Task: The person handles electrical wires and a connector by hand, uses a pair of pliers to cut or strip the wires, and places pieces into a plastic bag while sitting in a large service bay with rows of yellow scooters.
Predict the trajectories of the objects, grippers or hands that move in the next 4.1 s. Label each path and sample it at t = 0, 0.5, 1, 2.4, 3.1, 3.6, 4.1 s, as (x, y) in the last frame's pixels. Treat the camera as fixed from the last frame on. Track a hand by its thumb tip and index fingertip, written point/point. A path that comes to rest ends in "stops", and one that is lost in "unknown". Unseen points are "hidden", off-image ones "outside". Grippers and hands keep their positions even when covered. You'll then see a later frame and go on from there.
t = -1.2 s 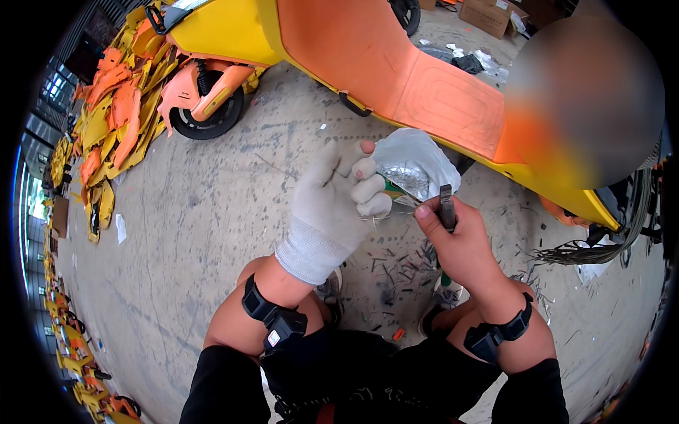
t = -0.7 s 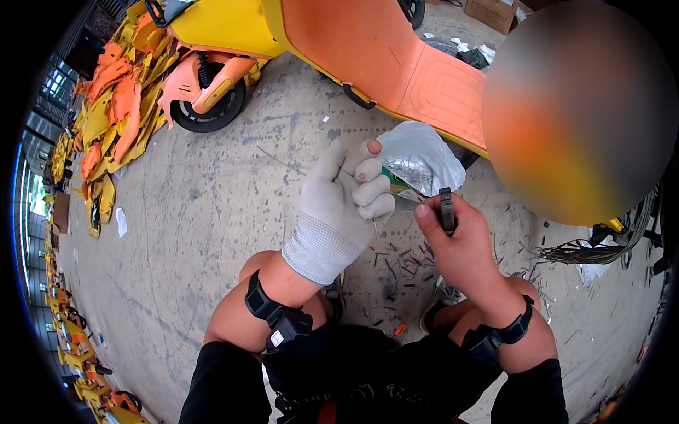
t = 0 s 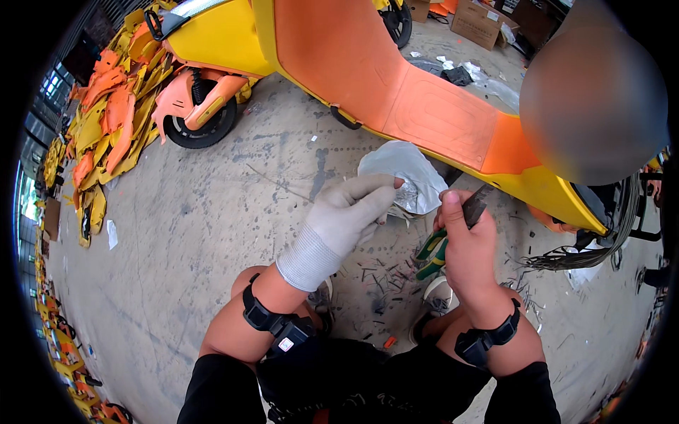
dark metal cutting tool: (474, 208) (457, 210) (412, 238) (445, 227) (476, 215) (444, 222) (456, 220)
thin wire strands: (395, 208) (358, 225) (367, 229) (407, 209) (399, 211) (402, 209) (397, 206)
left hand: (389, 187)/(397, 186) (348, 163)/(362, 166) (362, 180)/(371, 189) (388, 187)/(410, 184) (383, 191)/(396, 195) (383, 187)/(402, 187) (377, 187)/(397, 179)
right hand: (448, 195)/(438, 204) (428, 205)/(425, 200) (391, 241)/(390, 226) (420, 217)/(428, 208) (447, 198)/(450, 201) (421, 215)/(430, 212) (429, 208)/(434, 217)

